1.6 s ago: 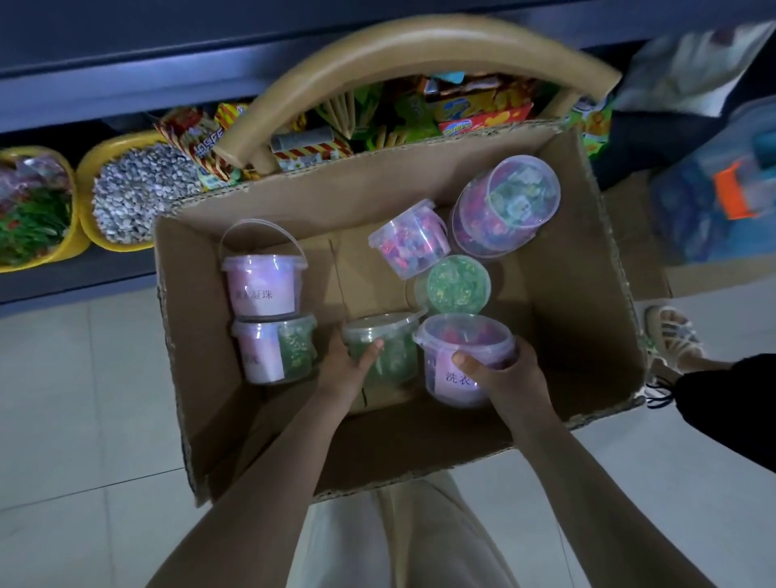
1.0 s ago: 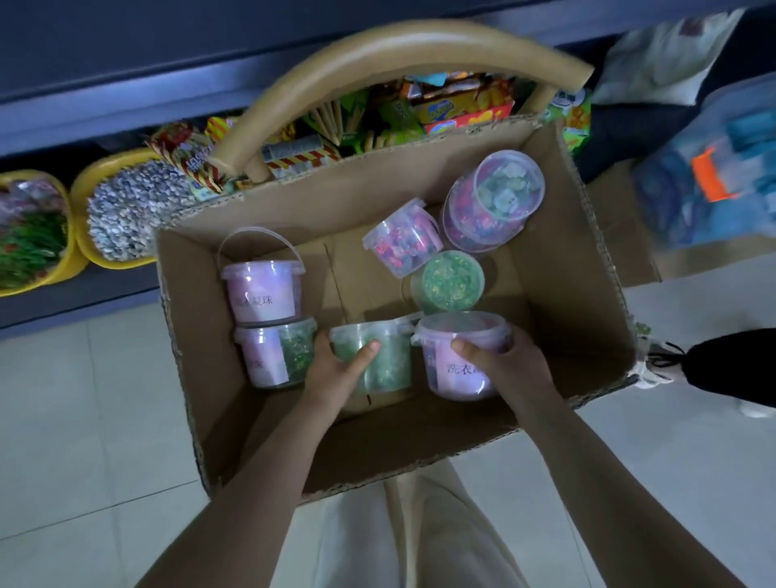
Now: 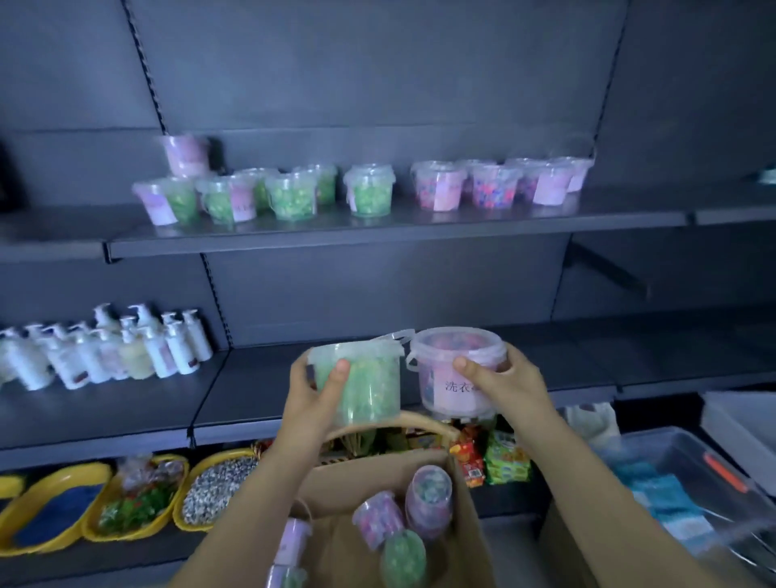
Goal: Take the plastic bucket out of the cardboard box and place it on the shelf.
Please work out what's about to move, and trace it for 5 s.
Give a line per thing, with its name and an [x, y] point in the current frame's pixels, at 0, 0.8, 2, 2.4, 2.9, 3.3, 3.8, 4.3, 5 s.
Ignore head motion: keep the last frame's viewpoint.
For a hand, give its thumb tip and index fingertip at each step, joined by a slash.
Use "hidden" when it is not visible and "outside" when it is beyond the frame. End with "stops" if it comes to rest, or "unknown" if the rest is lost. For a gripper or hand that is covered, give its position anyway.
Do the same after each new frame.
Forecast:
clear bucket of green laundry pods: [360, 382] [473, 232] [563, 161] [562, 173] [563, 166] [502, 195] [284, 181] [217, 145] [211, 130]
clear bucket of pink laundry pods: [457, 370] [586, 220] [609, 180] stops
left hand: [339, 358]/[319, 343] [467, 197]/[427, 193] [566, 147]/[534, 135] [576, 155]/[530, 151] [575, 141]/[529, 138] [514, 160]/[455, 151] [285, 122]/[222, 121] [201, 124]/[169, 120] [204, 114]/[196, 112]
right hand: [452, 362]/[472, 345] [594, 194]/[615, 185] [607, 162]/[617, 167] [600, 173]/[608, 175] [607, 179]/[602, 187] [536, 200]/[523, 205] [325, 190]/[323, 194] [238, 142]/[245, 145] [210, 130]/[220, 136]

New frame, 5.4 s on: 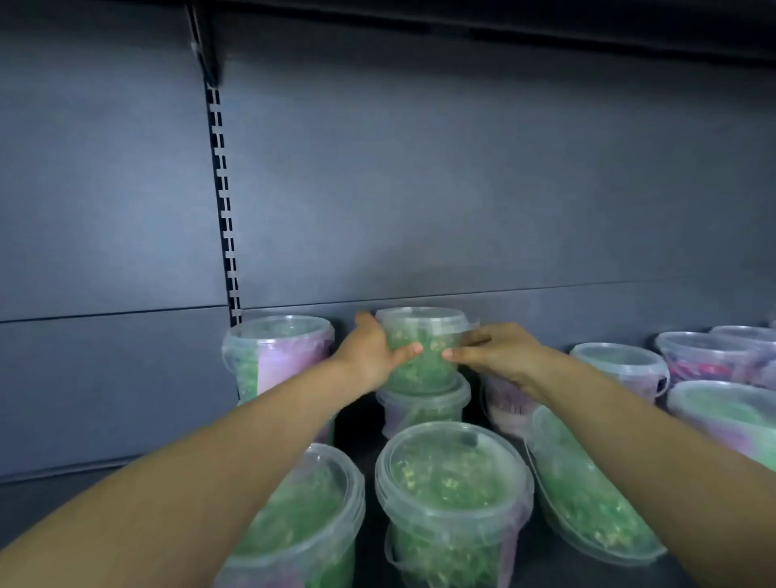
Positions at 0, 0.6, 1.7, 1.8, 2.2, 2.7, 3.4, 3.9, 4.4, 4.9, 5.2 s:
left hand: [419, 340]/[377, 319] [399, 374]/[383, 368] unknown
right hand: [438, 356]/[447, 350] [445, 389]/[469, 381] unknown

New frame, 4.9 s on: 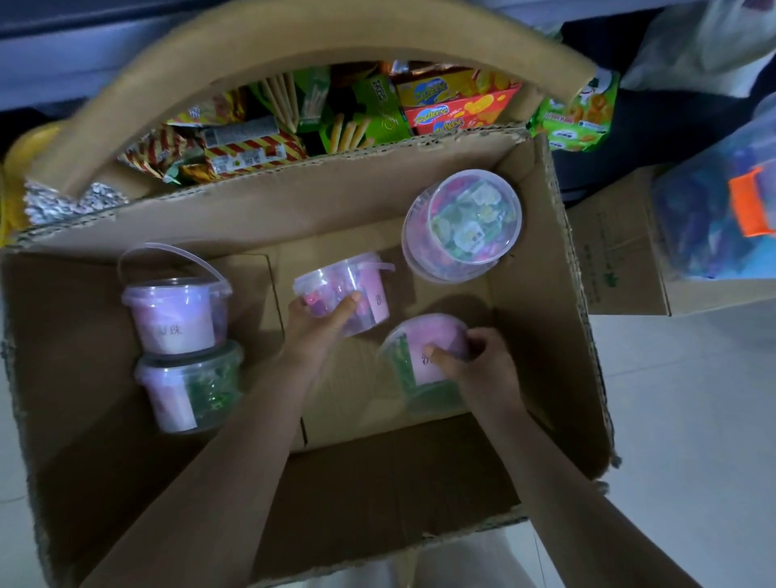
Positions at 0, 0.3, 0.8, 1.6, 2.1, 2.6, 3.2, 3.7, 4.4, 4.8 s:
green pod bucket with pink label: [428, 359] [420, 375] [418, 356] hidden hidden hidden hidden hidden hidden hidden
clear bucket of pink and blue pods: [343, 295] [321, 355] [224, 383] hidden hidden hidden hidden hidden hidden hidden
left hand: [357, 295]/[345, 291] [336, 350]/[319, 349] [238, 362]/[202, 333] unknown
right hand: [423, 346]/[457, 333] [405, 371]/[451, 345] [400, 370]/[447, 315] unknown

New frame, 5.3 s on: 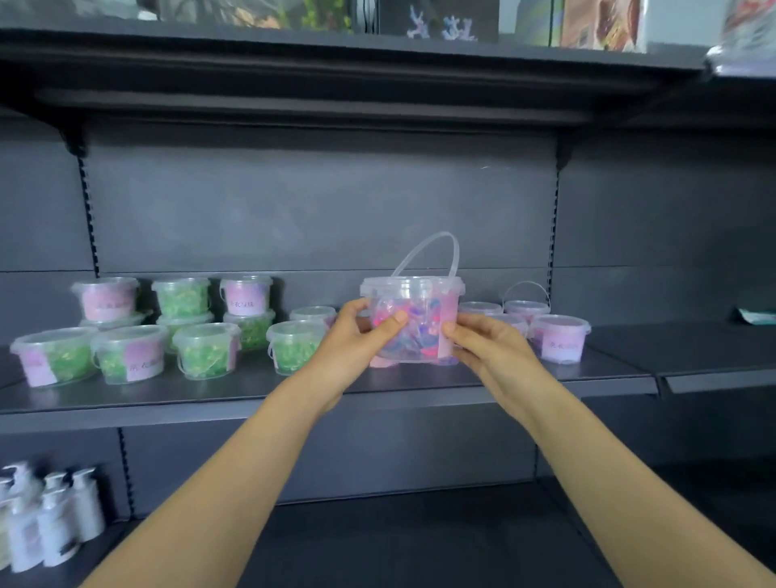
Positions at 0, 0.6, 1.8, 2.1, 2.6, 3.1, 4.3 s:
clear bucket of pink and blue pods: [412, 319] [398, 276] [379, 293] stops
left hand: [408, 315]/[384, 302] [395, 272]/[376, 267] [377, 296]/[370, 295] [365, 301]/[353, 299] [305, 306]/[292, 300] [142, 496]/[134, 479] outside
right hand: [439, 326]/[438, 319] [410, 284]/[412, 278] [393, 300]/[398, 297] [399, 297]/[409, 295] [391, 309]/[405, 305] [286, 494]/[321, 449] outside

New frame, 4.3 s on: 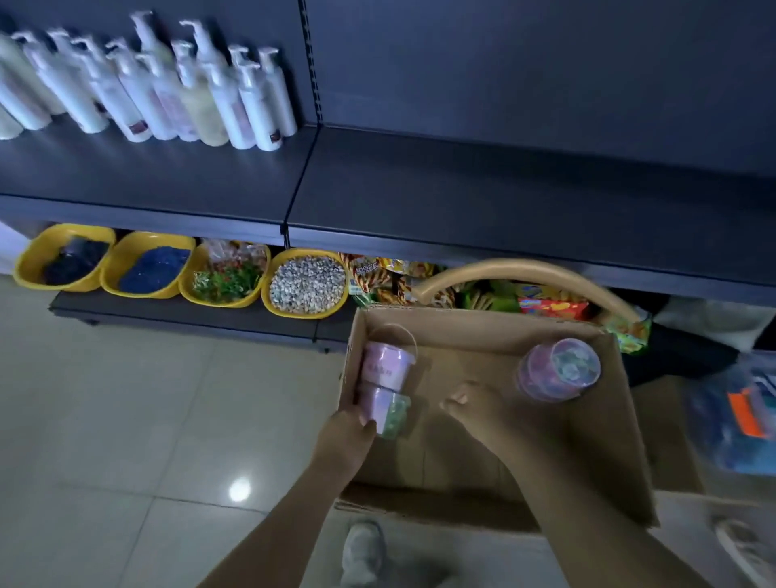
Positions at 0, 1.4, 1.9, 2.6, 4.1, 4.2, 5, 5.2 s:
green pod bucket with pink label: [383, 410] [396, 408] [398, 414] [604, 434] outside outside outside outside
pink pod bucket with pink label: [387, 365] [448, 380] [470, 416] outside hidden hidden outside outside
left hand: [367, 417]/[362, 426] [410, 417]/[377, 400] [406, 419]/[387, 405] [643, 463]/[578, 407] unknown
right hand: [437, 402]/[450, 395] [447, 387]/[454, 391] [468, 423]/[479, 420] outside unknown

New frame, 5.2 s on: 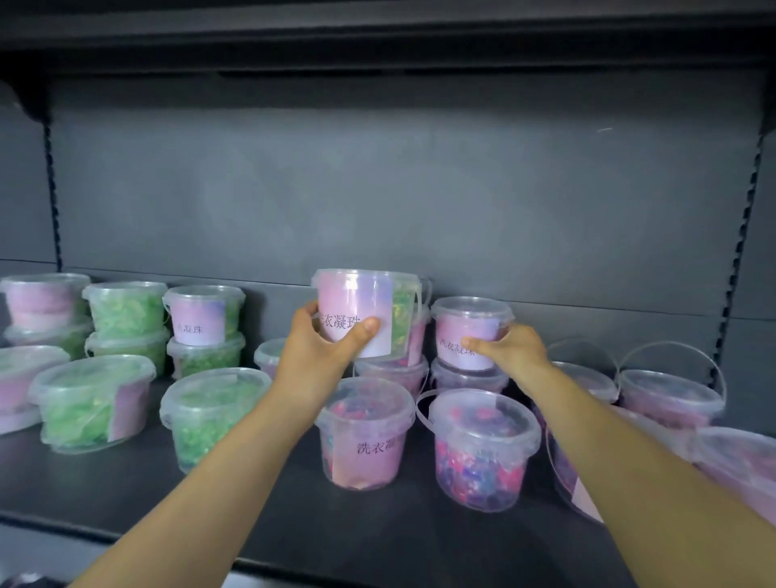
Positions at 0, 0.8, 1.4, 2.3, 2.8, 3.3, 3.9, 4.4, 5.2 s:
green pod bucket with pink label: [366, 313] [337, 334] outside outside [76, 308] [267, 302] [288, 324] [268, 326] [268, 326]
left hand: [371, 317]/[327, 295] [344, 342]/[300, 323] outside outside outside/[71, 300] [256, 311]/[257, 291] [271, 349]/[270, 333] [180, 335]/[186, 327] unknown
right hand: [459, 341]/[482, 339] [484, 366]/[499, 377] outside outside [80, 333]/[128, 321] [257, 322]/[277, 308] [281, 348]/[313, 342] [224, 353]/[264, 338] unknown

